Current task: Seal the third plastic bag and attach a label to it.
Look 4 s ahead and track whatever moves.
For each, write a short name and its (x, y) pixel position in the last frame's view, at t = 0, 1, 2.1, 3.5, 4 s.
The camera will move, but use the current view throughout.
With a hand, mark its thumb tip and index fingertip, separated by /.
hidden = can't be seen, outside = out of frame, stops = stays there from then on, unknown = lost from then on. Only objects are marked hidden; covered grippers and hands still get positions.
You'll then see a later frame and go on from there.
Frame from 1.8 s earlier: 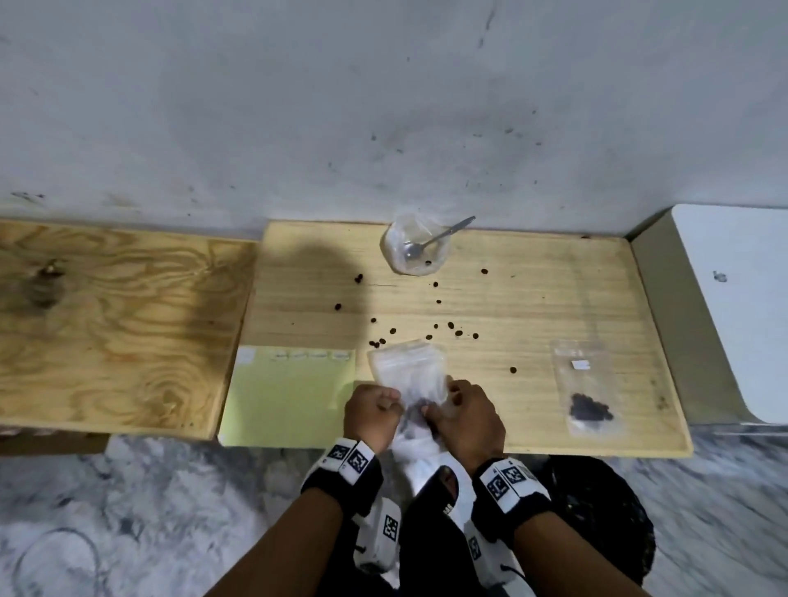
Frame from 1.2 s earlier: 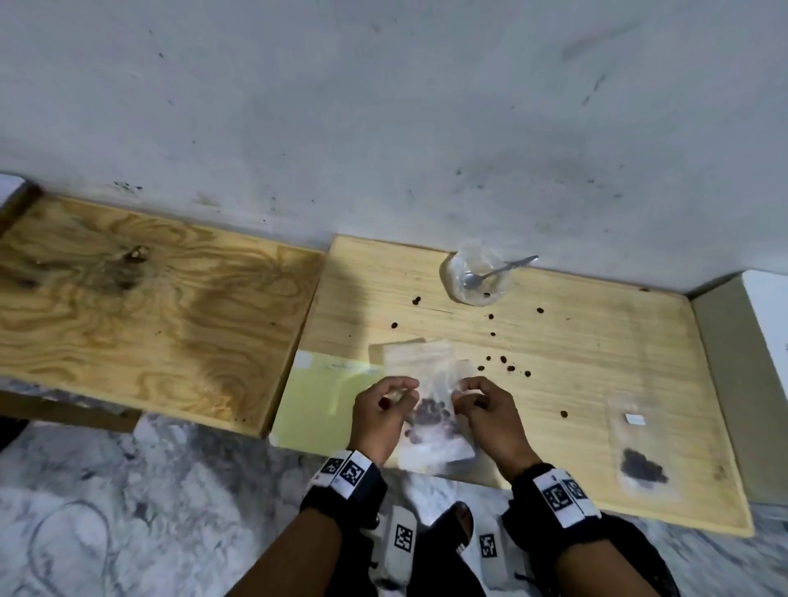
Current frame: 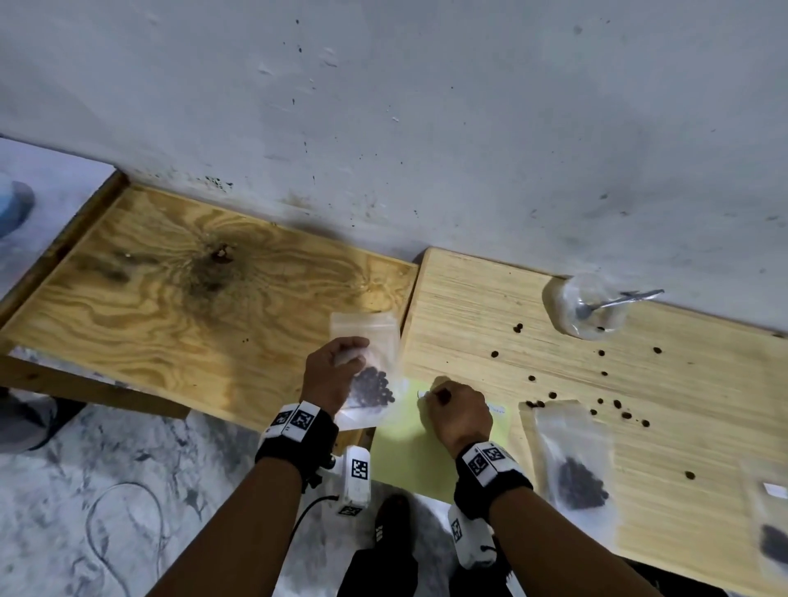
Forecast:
clear zip bag of black granules: (366, 370) (413, 391) (760, 497) outside outside
clear zip bag of black granules: (577, 471) (577, 471) (577, 471) (581, 462) (472, 414)
small white label: hidden (412, 353) (754, 465) (786, 489) (786, 489)
left hand: (361, 361)/(364, 346) (407, 355)/(411, 346) (743, 517)/(750, 494) (558, 488)/(563, 480) (463, 423)/(466, 410)
right hand: (429, 392)/(432, 401) (418, 351)/(450, 347) outside (598, 495)/(619, 482) (510, 429)/(509, 440)

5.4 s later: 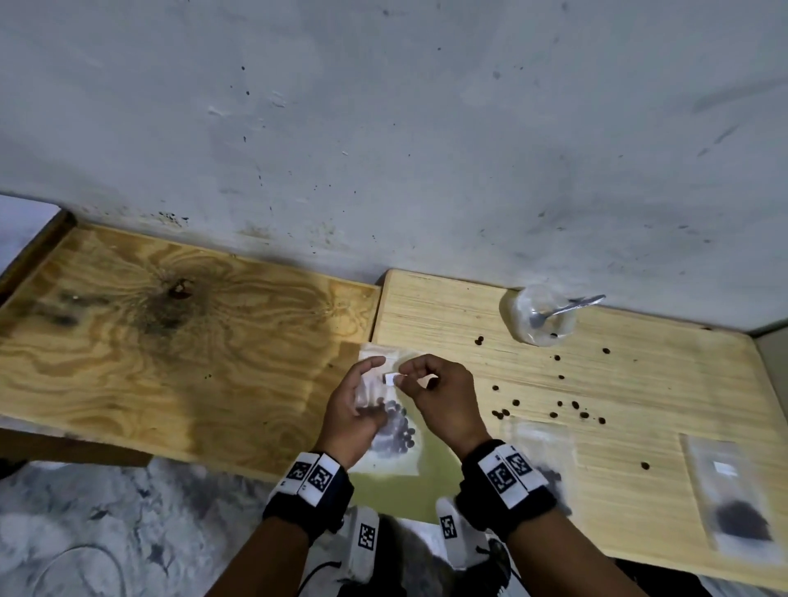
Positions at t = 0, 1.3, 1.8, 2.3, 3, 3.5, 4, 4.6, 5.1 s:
clear zip bag of black granules: (389, 414) (604, 426) (736, 495) stops
clear zip bag of black granules: (544, 465) (544, 465) (544, 465) (544, 465) (542, 480) (497, 446) (375, 386) (380, 393) (417, 418)
small white label: (393, 378) (601, 393) (729, 467) stops
small white label: hidden hidden hidden hidden hidden hidden (441, 419) (441, 408) (417, 382)
left hand: (382, 413)/(389, 363) (596, 425)/(602, 402) (756, 524)/(725, 491) (673, 486)/(679, 479) (524, 491)/(531, 484) (494, 457)/(499, 442) (370, 394)/(371, 375) (374, 389)/(373, 375) (409, 408)/(412, 371)
right hand: (397, 376)/(400, 373) (619, 465)/(637, 451) (758, 529)/(772, 514) (716, 517)/(707, 516) (565, 492)/(577, 475) (526, 455)/(527, 429) (445, 421)/(443, 412) (453, 407)/(449, 411) (422, 379)/(426, 381)

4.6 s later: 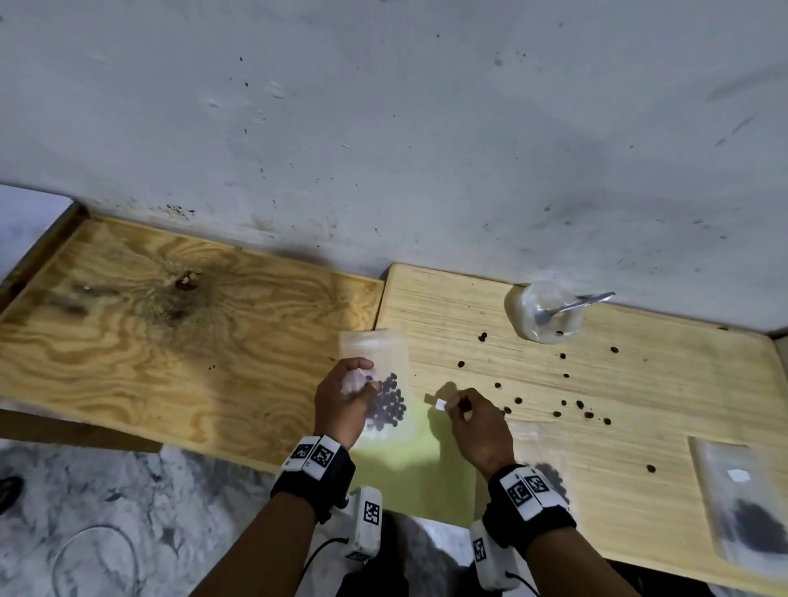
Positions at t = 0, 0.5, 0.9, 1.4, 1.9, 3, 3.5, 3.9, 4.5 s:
clear zip bag of black granules: (379, 388) (415, 414) (419, 421) (427, 422) (580, 443) (762, 511) stops
clear zip bag of black granules: (544, 466) (544, 466) (544, 466) (544, 466) (544, 466) hidden (544, 484) (498, 444) (384, 376)
small white label: (441, 404) (416, 377) (412, 386) (424, 387) (579, 407) (753, 475) stops
left hand: (372, 384)/(371, 369) (407, 404)/(410, 367) (413, 394)/(412, 370) (414, 384)/(417, 372) (565, 449)/(574, 430) (619, 473)/(623, 459) (537, 495)/(531, 479) (492, 437)/(498, 425) (376, 372)/(382, 356)
right hand: (453, 404)/(449, 408) (421, 375)/(424, 377) (419, 381)/(452, 367) (440, 387)/(472, 392) (603, 470)/(615, 454) (647, 500)/(649, 493) (564, 496)/(574, 492) (521, 459)/(531, 446) (469, 420)/(463, 415)

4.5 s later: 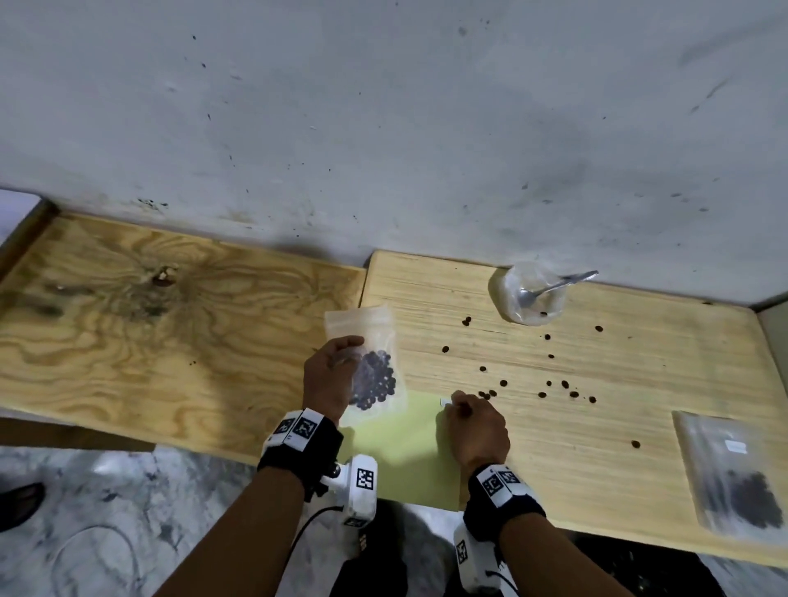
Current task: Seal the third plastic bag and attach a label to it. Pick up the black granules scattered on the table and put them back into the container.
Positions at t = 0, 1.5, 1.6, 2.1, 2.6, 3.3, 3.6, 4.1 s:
clear zip bag of black granules: (366, 364) (484, 405) (515, 396) (739, 465) (743, 478) (747, 450) stops
small white label: (447, 401) (485, 370) (515, 362) (742, 433) (753, 451) hidden hidden hidden
metal spoon: (554, 287) (554, 287) (554, 287) (554, 287) (554, 287) (554, 287) (555, 286) (615, 288)
left hand: (357, 360)/(362, 344) (476, 371)/(489, 360) (503, 364)/(516, 350) (751, 467)/(739, 452) (751, 482)/(741, 462) (535, 299)/(536, 294) (542, 291)/(523, 293) (506, 286)/(507, 278)
right hand: (453, 404)/(448, 399) (500, 371)/(532, 379) (532, 386)/(553, 391) (761, 474)/(772, 471) (781, 485)/(782, 476) (602, 313)/(602, 303) (569, 276)/(569, 282) (639, 292)/(638, 292)

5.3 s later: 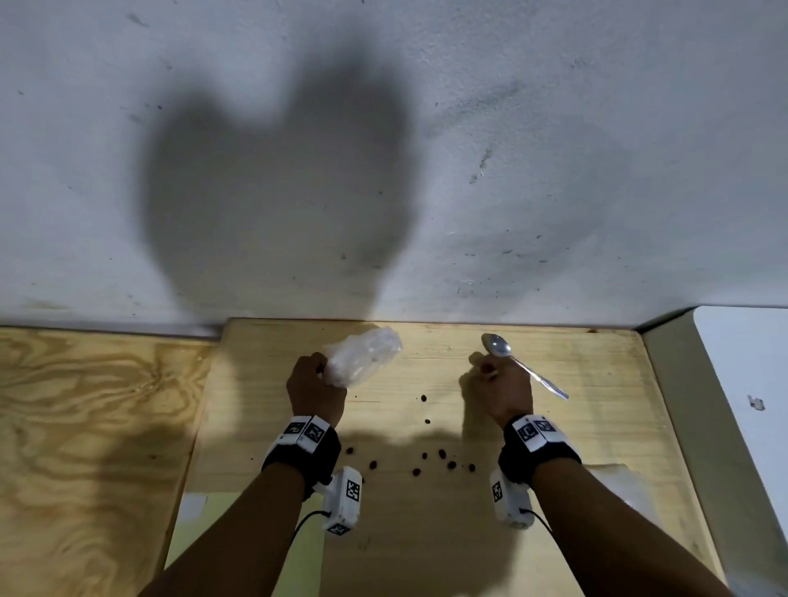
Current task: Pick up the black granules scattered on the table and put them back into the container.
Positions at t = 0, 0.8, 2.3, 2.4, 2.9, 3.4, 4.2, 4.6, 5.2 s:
translucent plastic container: (362, 356) (340, 355) (292, 354) (290, 355) (269, 359) (241, 365) (230, 364) stops
handful of black granules: (437, 437) (453, 397) (439, 425) (438, 426) (436, 408) (370, 392) (361, 391) (365, 393) (375, 396)
left hand: (341, 376)/(332, 375) (331, 370)/(304, 354) (284, 376)/(265, 371) (282, 377)/(263, 372) (261, 384)/(243, 380) (228, 390)/(206, 386) (220, 388)/(198, 382) (221, 386)/(199, 381) (223, 392)/(200, 386)
right hand: (478, 373)/(468, 366) (446, 390)/(440, 393) (424, 427)/(430, 427) (426, 426)/(430, 433) (424, 400)/(421, 400) (355, 396)/(354, 397) (334, 393)/(347, 394) (342, 394)/(353, 398) (349, 386)/(359, 407)

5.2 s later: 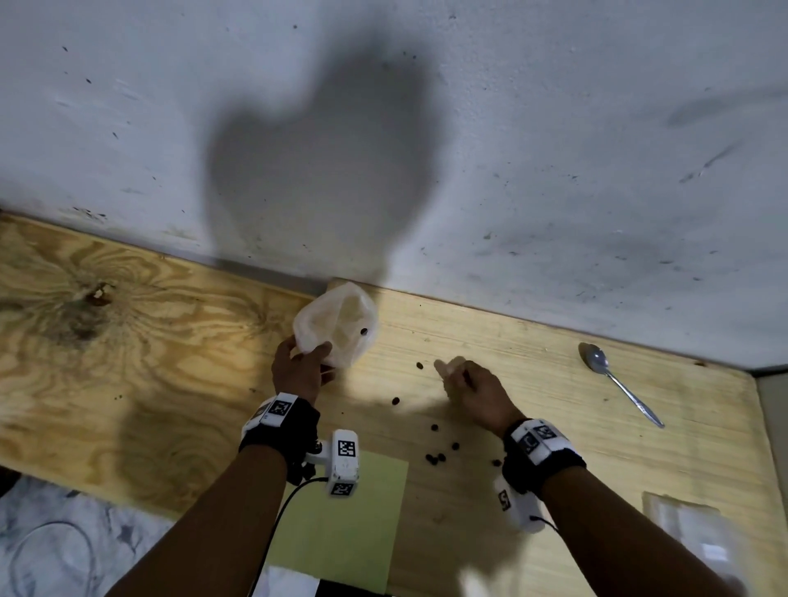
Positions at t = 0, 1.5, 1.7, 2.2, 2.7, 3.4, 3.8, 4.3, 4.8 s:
translucent plastic container: (335, 325) (360, 333) (390, 355) (440, 414) (442, 419) (425, 407) (413, 402) (405, 379) (393, 372)
handful of black granules: (463, 380) (547, 424) (597, 481) (629, 537) (609, 544) (631, 527) (569, 489) (587, 498) (548, 477)
left hand: (329, 345)/(305, 335) (353, 358)/(329, 343) (384, 378)/(358, 361) (436, 443)/(405, 421) (438, 447)/(406, 425) (420, 435)/(389, 414) (407, 429)/(379, 408) (398, 402)/(372, 382) (384, 395)/(362, 382)
right hand: (449, 365)/(455, 387) (542, 408)/(541, 413) (585, 464)/(582, 472) (599, 531)/(599, 511) (583, 532)/(590, 521) (620, 513)/(613, 512) (548, 479)/(550, 469) (587, 488)/(580, 487) (533, 471)/(534, 465)

